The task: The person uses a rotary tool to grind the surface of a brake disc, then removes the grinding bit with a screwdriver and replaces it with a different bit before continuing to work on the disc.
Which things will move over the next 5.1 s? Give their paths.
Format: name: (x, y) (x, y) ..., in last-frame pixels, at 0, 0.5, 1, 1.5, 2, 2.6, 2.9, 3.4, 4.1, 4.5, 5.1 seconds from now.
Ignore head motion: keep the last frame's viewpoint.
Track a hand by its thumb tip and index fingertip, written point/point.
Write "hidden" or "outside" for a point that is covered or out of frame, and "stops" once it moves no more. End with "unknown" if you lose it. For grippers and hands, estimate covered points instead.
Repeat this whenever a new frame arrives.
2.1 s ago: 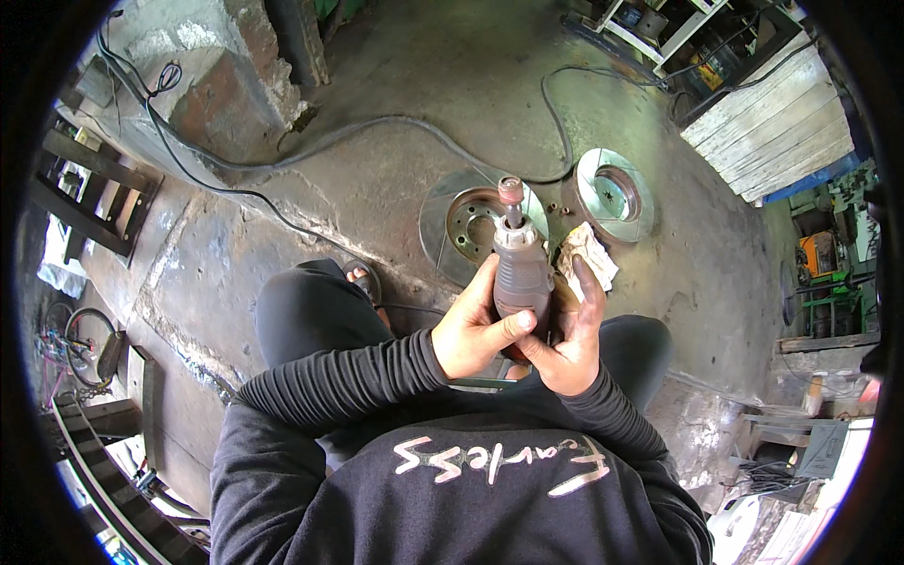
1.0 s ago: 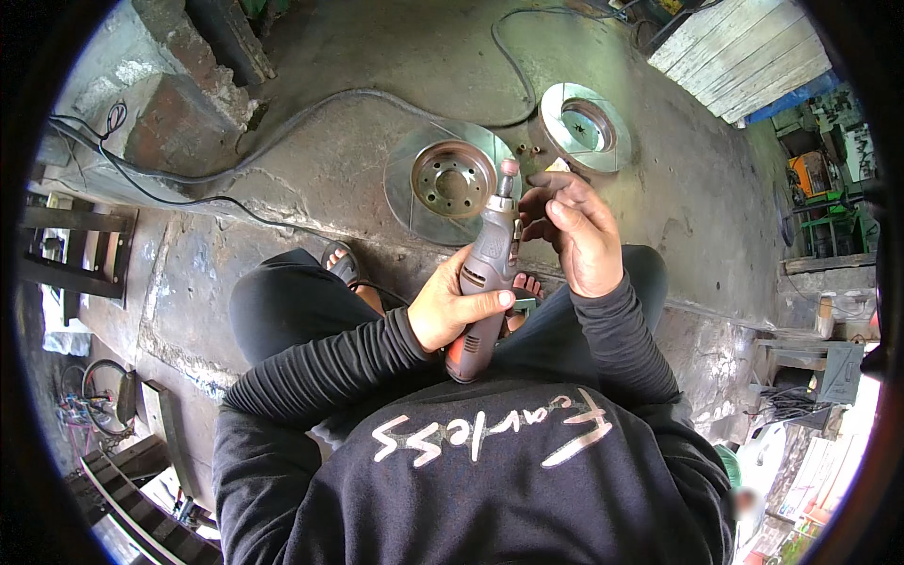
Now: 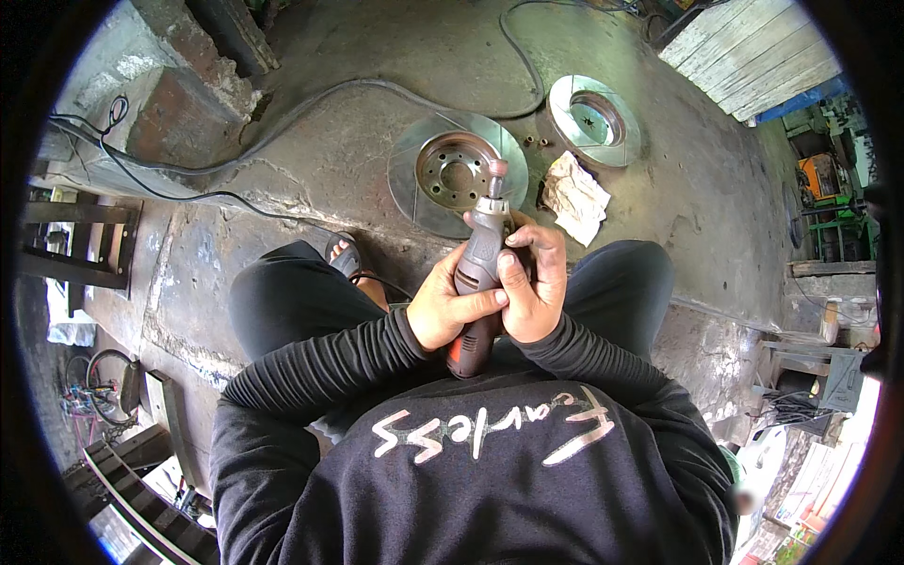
grey and orange rotary tool: (479, 282) (496, 281) (502, 288) (505, 290) (503, 288) (511, 291) (516, 296) (494, 285) (442, 239) (445, 237) (461, 206)
sanding drum mandrel bit: (497, 177) (530, 189) (542, 201) (546, 203) (542, 197) (557, 180) hidden hidden hidden (531, 178) (550, 144)
worn sanding sleeve: (499, 168) (533, 183) (544, 195) (548, 197) (544, 190) (561, 173) hidden hidden hidden hidden hidden
left hand: (508, 296)/(506, 253) (523, 315)/(521, 270) (521, 329)/(524, 290) (521, 329)/(523, 293) (522, 326)/(528, 286) (523, 328)/(534, 285) (525, 342)/(540, 296) (516, 310)/(523, 275) (470, 227)/(452, 222) (476, 234)/(456, 228) (484, 211)/(451, 195)
right hand: (502, 259)/(516, 237) (528, 197)/(524, 187) (563, 205)/(530, 205) (569, 208)/(522, 193) (569, 200)/(528, 190) (597, 175)/(548, 180) (668, 143)/(631, 132) (544, 190)/(548, 188) (537, 200)/(540, 194) (535, 175)/(533, 170) (561, 149)/(555, 140)

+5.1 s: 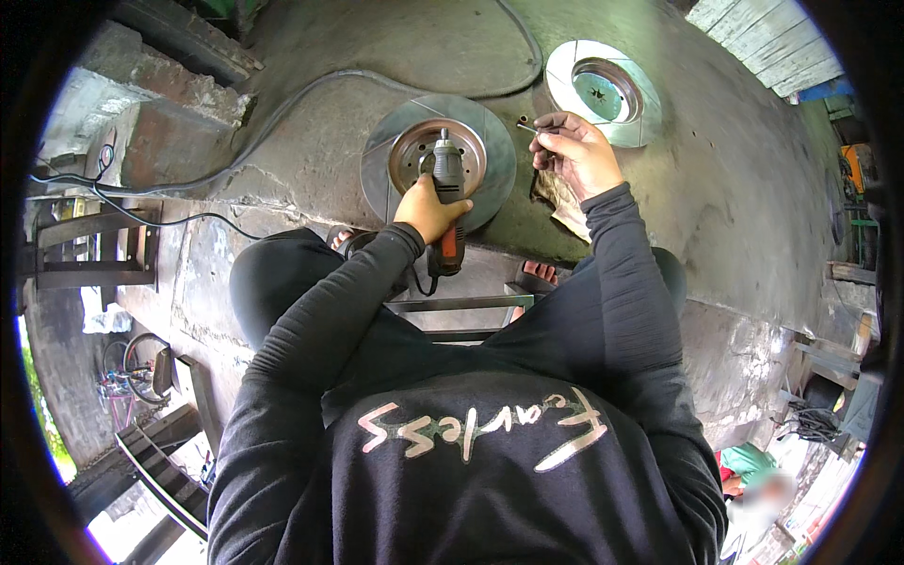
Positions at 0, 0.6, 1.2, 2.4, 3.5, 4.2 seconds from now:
grey and orange rotary tool: (448, 198) (443, 203) (435, 171) stops
sanding drum mandrel bit: (531, 129) (513, 139) (481, 169) (460, 166) (454, 180) (461, 191)
worn sanding sleeve: hidden (524, 139) (491, 165) (466, 164) (455, 179) (464, 190)
dirty white rag: (562, 205) (562, 205) (562, 205) (562, 205) (575, 175) (543, 201)
left hand: (468, 205)/(434, 188) (454, 187)/(414, 160) (465, 171)/(464, 165) (445, 168)/(437, 167) (449, 186)/(449, 188) (457, 198)/(455, 200)
right hand: (544, 135)/(538, 123) (524, 152)/(523, 128) (491, 177)/(489, 155) (483, 162)/(487, 153) (551, 176)/(568, 158) (545, 161)/(554, 149)

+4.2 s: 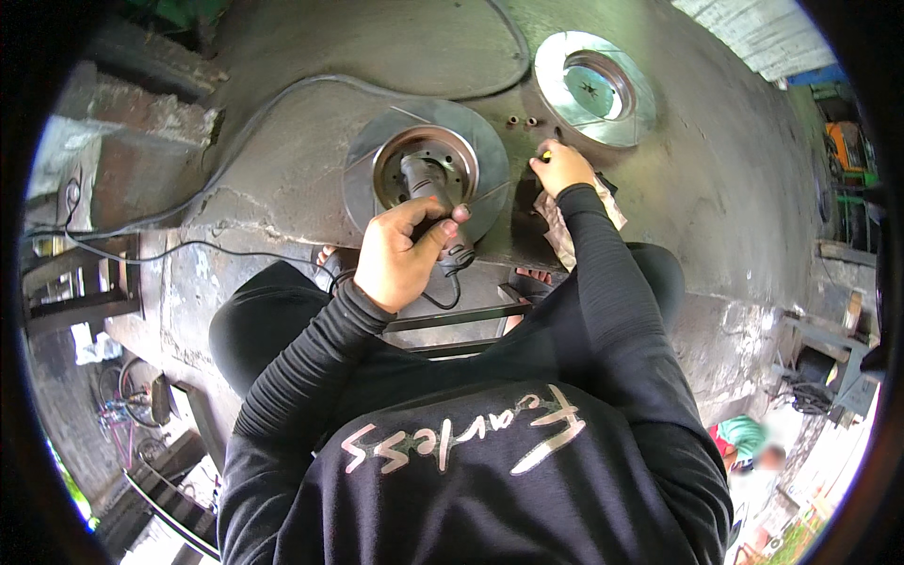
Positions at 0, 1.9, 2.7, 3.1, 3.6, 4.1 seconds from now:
worn sanding sleeve: (460, 213) (459, 212) (451, 217) (451, 216) (446, 225) (458, 229)
stubby yellow and black screwdriver: (545, 155) (520, 185) (513, 187) (509, 179) (509, 188) (511, 198)
right hand: (536, 162)/(544, 149) (519, 191)/(521, 164) (512, 210)/(501, 174) (502, 188)/(501, 170) (506, 206)/(499, 177) (524, 213)/(508, 197)

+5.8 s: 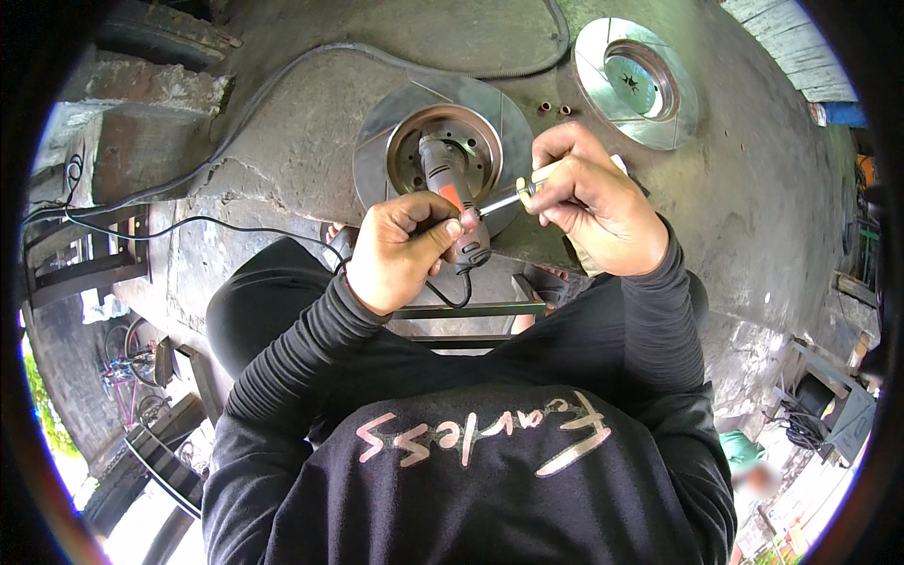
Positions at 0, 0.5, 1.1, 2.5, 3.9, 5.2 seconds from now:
stubby yellow and black screwdriver: (530, 192) (532, 188) (540, 189) (530, 168) (540, 156) (562, 147)
left hand: (460, 226)/(464, 227) (455, 223)/(458, 223) (464, 234)/(469, 233) (451, 216)/(449, 217) unknown
right hand: (545, 209)/(538, 197) (531, 187)/(537, 166) (539, 210)/(535, 165) (559, 170)/(553, 134) (582, 163)/(573, 116) (620, 140)/(589, 100)

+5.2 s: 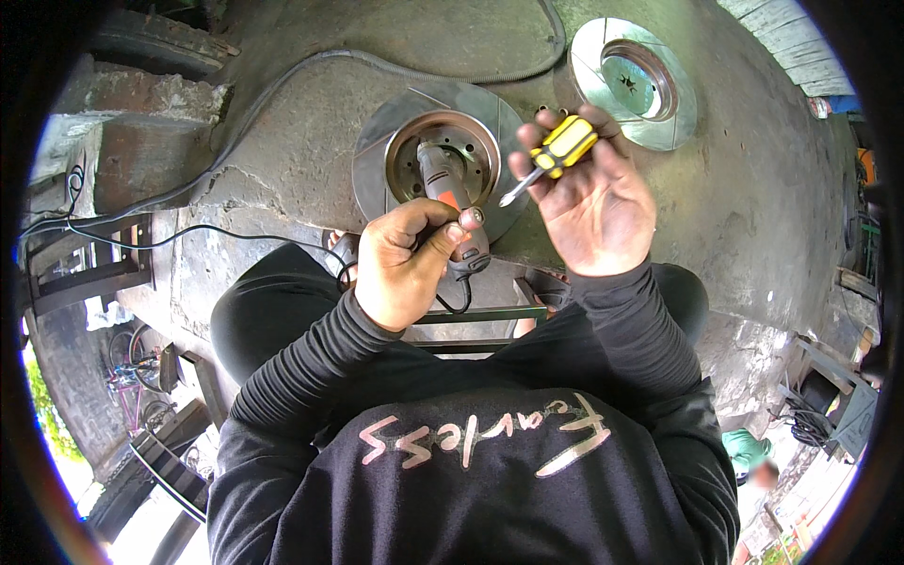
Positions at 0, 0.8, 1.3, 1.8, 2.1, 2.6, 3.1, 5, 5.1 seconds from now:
sanding drum mandrel bit: (469, 219) (472, 228) (463, 213) (464, 216) (457, 223) (446, 210) (447, 206) (351, 368) (355, 372)
worn sanding sleeve: (470, 219) (480, 228) (522, 200) hidden hidden hidden hidden hidden hidden
red sanding sleeve: (540, 109) (540, 109) (540, 109) (540, 109) (540, 109) (520, 93) (242, 274) (178, 532) (183, 534)
stubby yellow and black screwdriver: (557, 153) (528, 221) (573, 199) (588, 145) (578, 149) (553, 158) (502, 179) (431, 444) (433, 474)
left hand: (465, 225)/(461, 230) (462, 234)/(461, 228) (450, 226)/(449, 221) (451, 226)/(453, 220) (443, 235)/(445, 230) (433, 218)/(434, 216) (433, 219)/(435, 220) (345, 376)/(352, 366) (349, 381)/(358, 375)
right hand: (615, 144)/(583, 105) (488, 246)/(481, 213) (524, 215)/(522, 192) (568, 150)/(576, 145) (557, 144)/(567, 131) (532, 104)/(538, 96) (466, 208)/(452, 176) (485, 534)/(434, 374) outside/(443, 499)

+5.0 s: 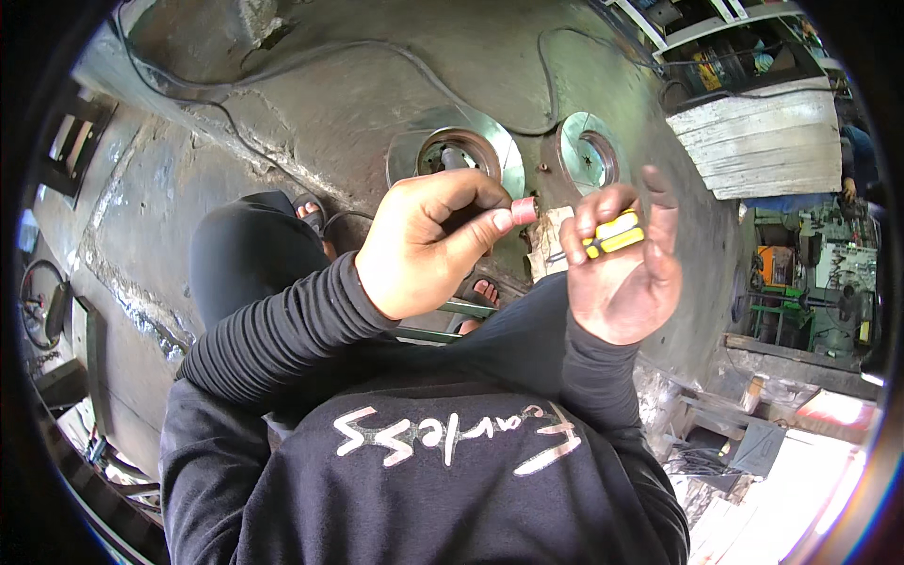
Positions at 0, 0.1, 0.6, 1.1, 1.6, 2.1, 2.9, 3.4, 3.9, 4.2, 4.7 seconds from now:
sanding drum mandrel bit: (517, 213) (522, 216) (524, 226) (525, 229) (527, 234) (531, 234) (525, 232) (526, 233) (520, 223) (523, 237) (517, 224)
red sanding sleeve: (524, 210) (527, 214) (529, 226) (531, 228) (532, 234) (536, 234) (529, 232) (530, 232) (524, 223) (526, 237) (521, 223)
stubby yellow and black screwdriver: (607, 237) (633, 230) (643, 221) (574, 239) (579, 247) (583, 249) (649, 233) (649, 226) (630, 217) (621, 217) (621, 218)
left hand: (515, 217)/(504, 219) (517, 220)/(510, 226) (519, 230)/(518, 232) (517, 229)/(517, 234) (515, 237)/(515, 238) (517, 238)/(517, 239) (516, 232)/(515, 237) (516, 234)/(517, 239) (514, 229)/(508, 234) (514, 239)/(509, 244) (509, 229)/(502, 235)
right hand: (668, 247)/(655, 165) (688, 250)/(680, 179) (676, 243)/(676, 189) (511, 248)/(530, 208) (512, 260)/(536, 214) (519, 251)/(541, 215) (719, 260)/(694, 229) (715, 257)/(689, 221) (671, 253)/(672, 148) (614, 241)/(669, 170) (642, 234)/(656, 175)

